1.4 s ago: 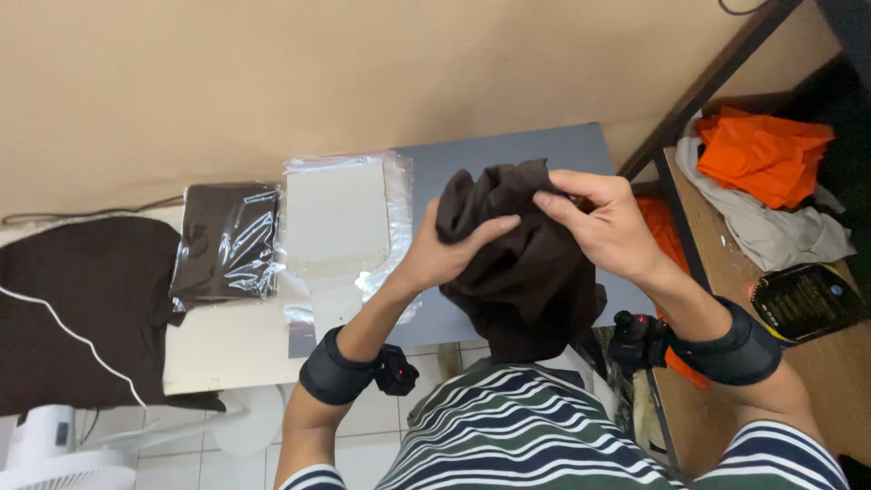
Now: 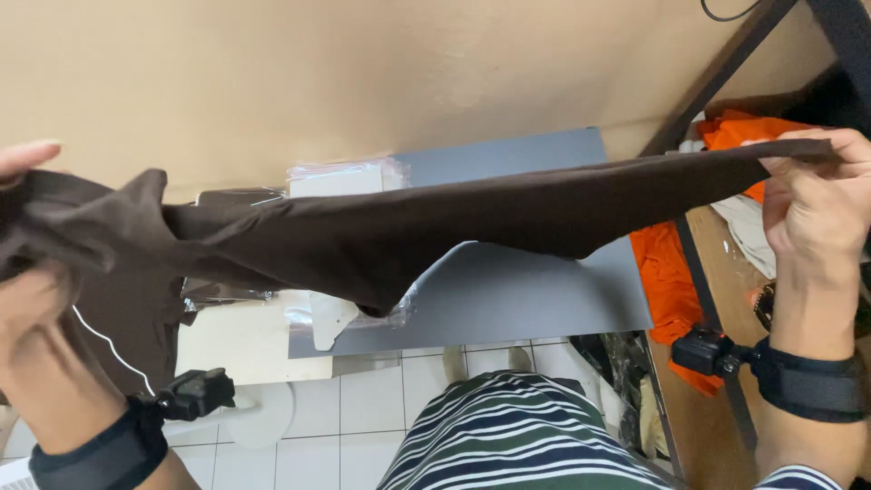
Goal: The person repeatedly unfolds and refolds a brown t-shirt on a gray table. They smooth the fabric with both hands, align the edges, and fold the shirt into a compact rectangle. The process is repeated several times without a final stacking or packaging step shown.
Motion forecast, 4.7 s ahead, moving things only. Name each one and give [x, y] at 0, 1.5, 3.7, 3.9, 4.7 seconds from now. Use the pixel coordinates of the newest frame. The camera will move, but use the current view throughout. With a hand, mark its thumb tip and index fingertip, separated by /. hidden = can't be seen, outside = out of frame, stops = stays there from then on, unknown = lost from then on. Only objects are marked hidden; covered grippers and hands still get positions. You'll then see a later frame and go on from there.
dark brown t-shirt: [395, 234] [407, 256] hidden [427, 240] [433, 207]
left hand: [87, 234]/[45, 166] [186, 178]/[191, 169] unknown
right hand: [770, 152]/[796, 147] [696, 155]/[702, 150] unknown

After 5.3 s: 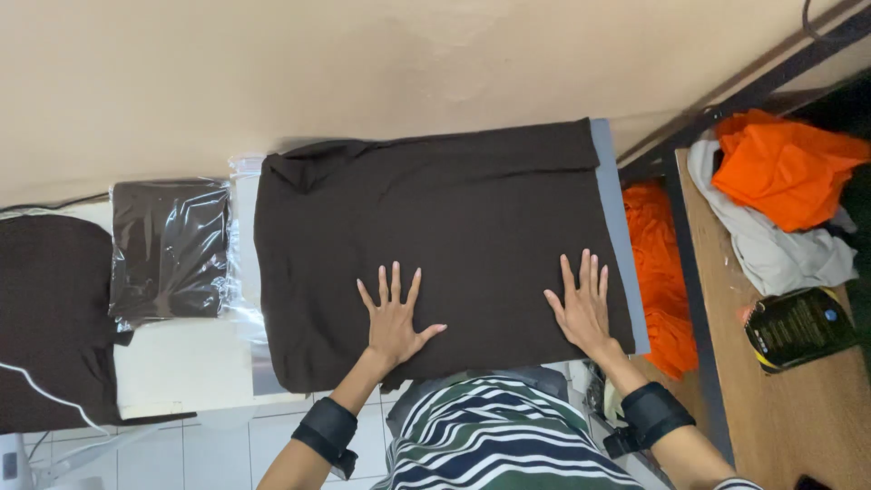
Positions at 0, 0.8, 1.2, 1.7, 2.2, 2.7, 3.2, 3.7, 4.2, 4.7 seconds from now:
dark brown t-shirt: [438, 252] [438, 262] [433, 256] [427, 253] [429, 252] [442, 233] [438, 239] [440, 232] [445, 234] [456, 236]
left hand: [446, 326]/[417, 269] [385, 227]/[363, 193] [349, 180]/[310, 163] [420, 183]/[386, 142] [431, 203]/[398, 159] [424, 299]/[389, 258] [437, 296]/[397, 255] [412, 318]/[365, 284] [306, 288]/[275, 290] [280, 207]/[260, 209]
right hand: [546, 291]/[564, 255] [541, 287]/[561, 261] [513, 217]/[527, 191] [485, 172]/[494, 139] [521, 176]/[542, 145] [539, 284]/[556, 250] [522, 267]/[537, 233] [562, 300]/[587, 270] [566, 325]/[591, 295] [570, 330]/[598, 299]

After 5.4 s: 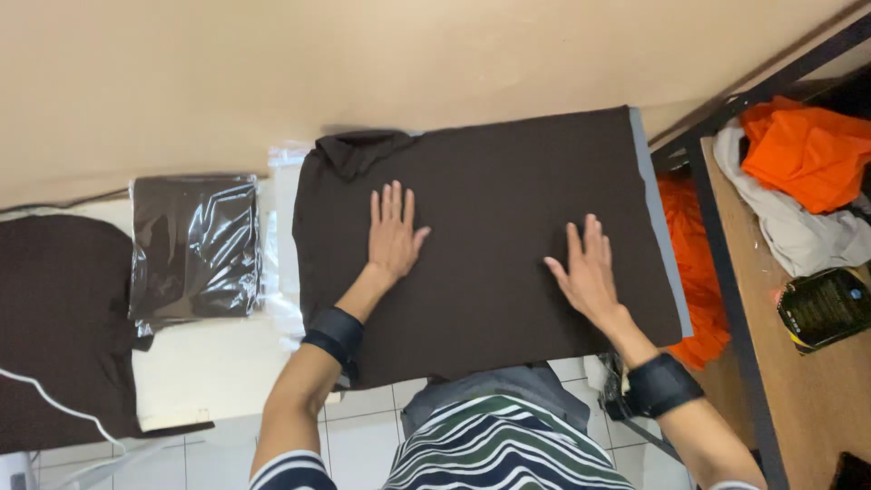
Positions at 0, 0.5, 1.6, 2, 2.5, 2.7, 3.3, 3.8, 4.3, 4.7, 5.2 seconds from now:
left hand: [427, 226]/[402, 186] [349, 170]/[299, 149] [447, 207]/[414, 170] [487, 260]/[450, 212] [494, 307]/[461, 258] [504, 319]/[472, 270] [388, 312]/[332, 314] [366, 306]/[303, 319] [474, 205]/[437, 169] [385, 176]/[334, 167] [337, 155]/[286, 148]
right hand: [548, 258]/[574, 222] [561, 174]/[582, 142] [527, 179]/[540, 141] [580, 207]/[606, 174] [621, 258]/[646, 234] [540, 287]/[554, 255] [611, 300]/[639, 272] [637, 312]/[669, 284] [529, 206]/[539, 172] [583, 172]/[612, 143] [583, 127]/[603, 99]

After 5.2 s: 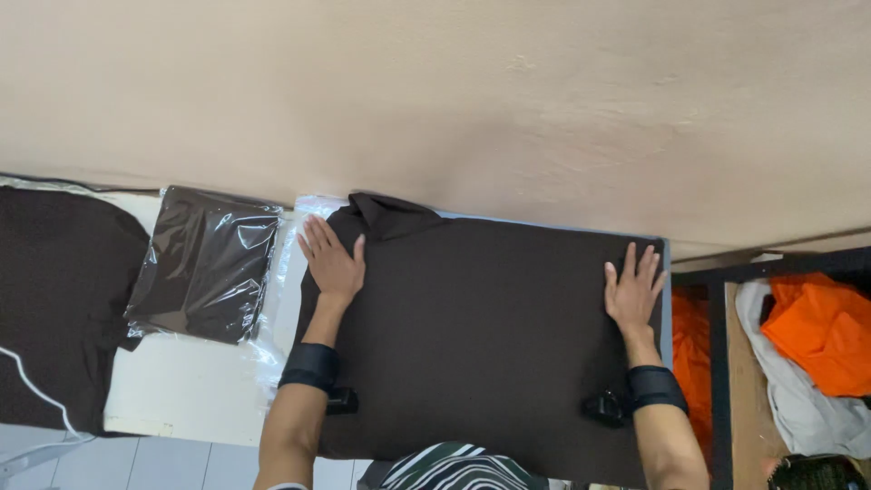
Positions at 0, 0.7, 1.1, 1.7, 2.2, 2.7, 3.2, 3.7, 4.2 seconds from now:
white cardboard folding board: [290, 283] [309, 269] [285, 315] [356, 417] [574, 395] [572, 370] stops
left hand: [361, 236]/[315, 218] [309, 280]/[290, 277] [277, 274]/[263, 277] [348, 393]/[335, 401] [456, 394]/[471, 386] [353, 367]/[308, 340] [356, 359]/[300, 345] [363, 309]/[318, 284] [377, 257]/[349, 224]
right hand: [605, 264]/[630, 242] [583, 354]/[596, 335] [586, 402]/[596, 384] [553, 442]/[574, 406] [602, 442]/[615, 427] [611, 404]/[611, 398] [614, 402]/[613, 396] [620, 404]/[618, 397] [621, 406]/[619, 398]

